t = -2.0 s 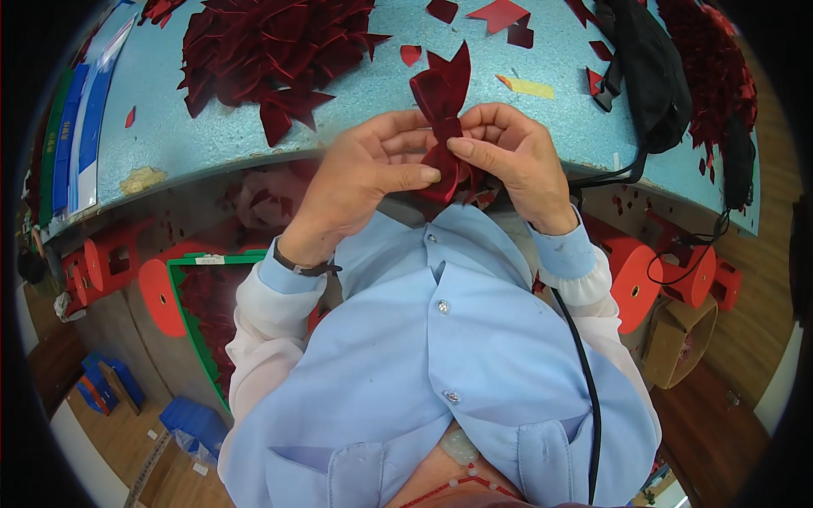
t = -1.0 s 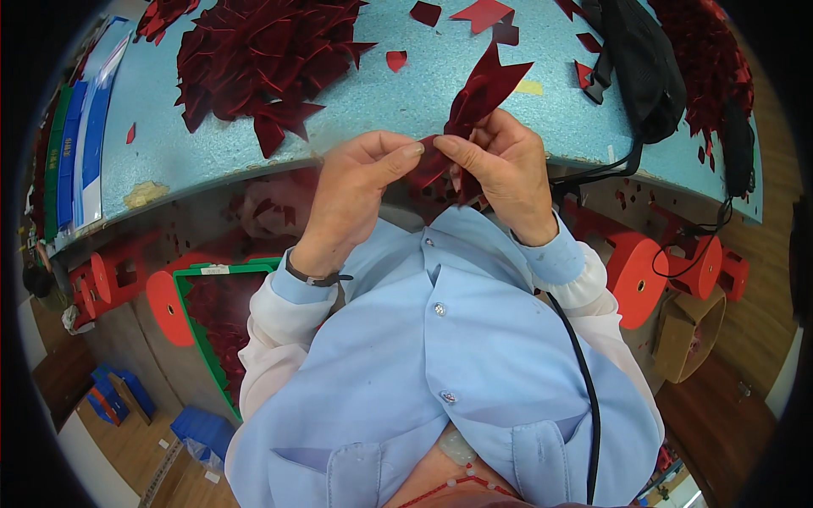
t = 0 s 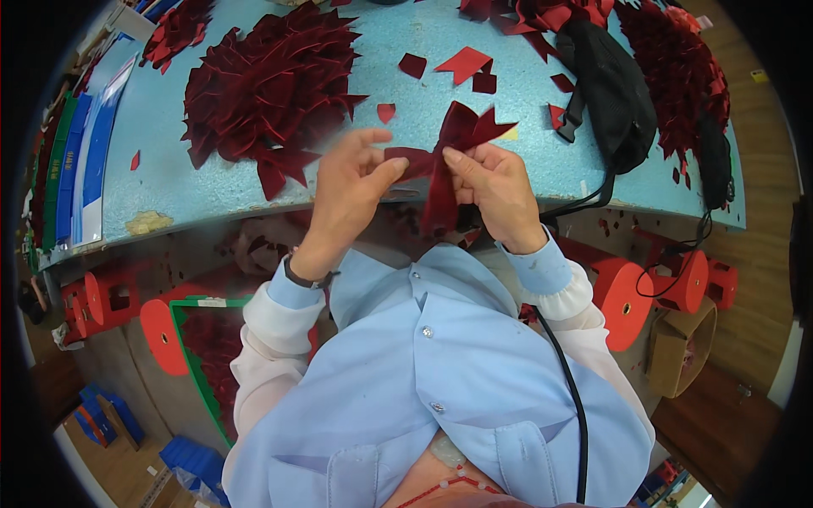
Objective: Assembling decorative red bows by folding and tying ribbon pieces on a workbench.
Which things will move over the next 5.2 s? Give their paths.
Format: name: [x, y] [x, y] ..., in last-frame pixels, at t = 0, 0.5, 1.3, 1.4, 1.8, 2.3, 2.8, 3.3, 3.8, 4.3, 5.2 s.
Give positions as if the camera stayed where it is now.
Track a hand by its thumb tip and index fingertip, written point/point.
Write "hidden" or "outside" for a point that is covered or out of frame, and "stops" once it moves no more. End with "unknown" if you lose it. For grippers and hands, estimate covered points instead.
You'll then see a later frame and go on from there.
dark red velvet ribbon bow: [442, 163] [432, 157] [427, 159] [428, 157] [427, 156] [424, 159] [424, 158] [427, 157] [459, 125] [428, 162] [434, 142]
left hand: [400, 164]/[390, 144] [399, 154]/[387, 133] [400, 147]/[381, 127] [401, 145]/[382, 124] [376, 145]/[359, 117] [397, 177]/[402, 162] [393, 191]/[405, 156] [369, 183]/[368, 156] [363, 168]/[356, 148] [404, 152]/[407, 142] [403, 149]/[396, 139]
right hand: [450, 158]/[451, 163] [441, 161]/[439, 148] [438, 175]/[429, 161] [438, 176]/[427, 162] [438, 175]/[425, 160] [437, 176]/[424, 161] [439, 180]/[418, 162] [447, 173]/[427, 151] [471, 138]/[462, 116] [441, 167]/[433, 149] [469, 135]/[458, 112]

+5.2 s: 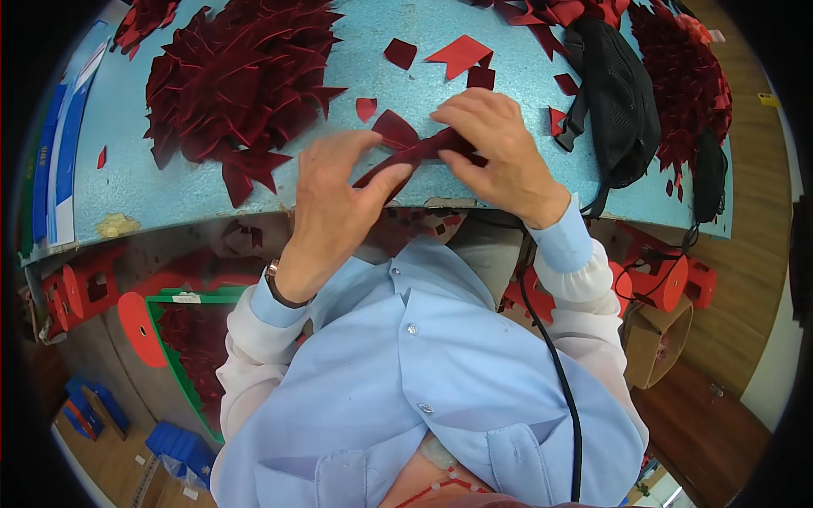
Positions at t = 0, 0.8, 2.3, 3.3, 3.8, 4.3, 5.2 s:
dark red velvet ribbon bow: [422, 149] [449, 192] [485, 176] [464, 189] [468, 171] [425, 155] [420, 145]
left hand: [386, 155]/[379, 144] [435, 188]/[432, 171] [424, 118]/[421, 111] [423, 148]/[417, 137] [410, 158]/[414, 149] [392, 128]/[381, 103] [433, 222]/[436, 176]
right hand: [461, 140]/[452, 115] [461, 198]/[458, 177] [491, 172]/[484, 159] [461, 201]/[462, 170] [481, 172]/[483, 151] [464, 165]/[468, 163] [409, 114]/[424, 110]

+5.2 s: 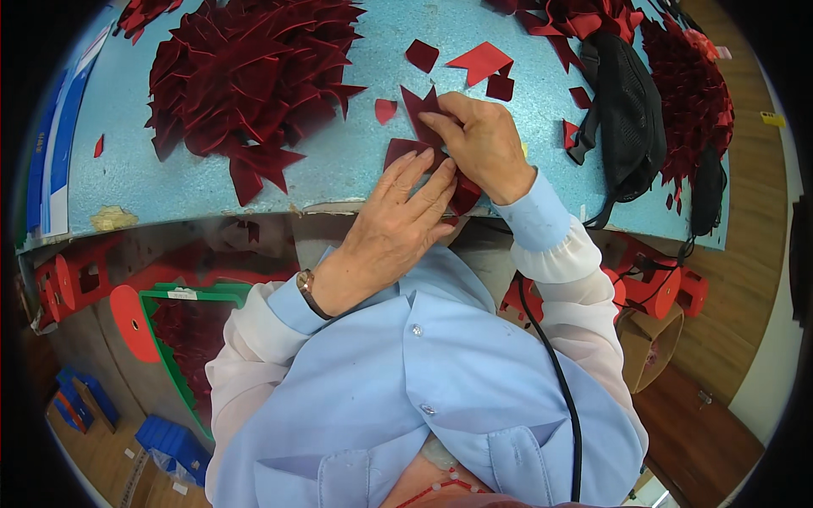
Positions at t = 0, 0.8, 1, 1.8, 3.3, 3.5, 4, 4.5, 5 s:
dark red velvet ribbon bow: [436, 152] [449, 161] [439, 155] [438, 143] [448, 163] [454, 160] [450, 153] [455, 154] [447, 155]
left hand: [445, 229]/[451, 184] [444, 207]/[456, 167] [442, 212]/[455, 173] [452, 225]/[459, 179] [437, 192]/[454, 180] [439, 190]/[455, 175] [445, 170]/[465, 158] [437, 153]/[452, 137] [435, 157]/[438, 140]
right hand: [426, 120]/[441, 117] [495, 141]/[492, 143] [456, 141]/[465, 148] [402, 74]/[409, 80] [477, 176]/[487, 180] [501, 183]/[509, 186] [452, 184]/[458, 177] [490, 214]/[499, 217] [469, 166]/[476, 168]

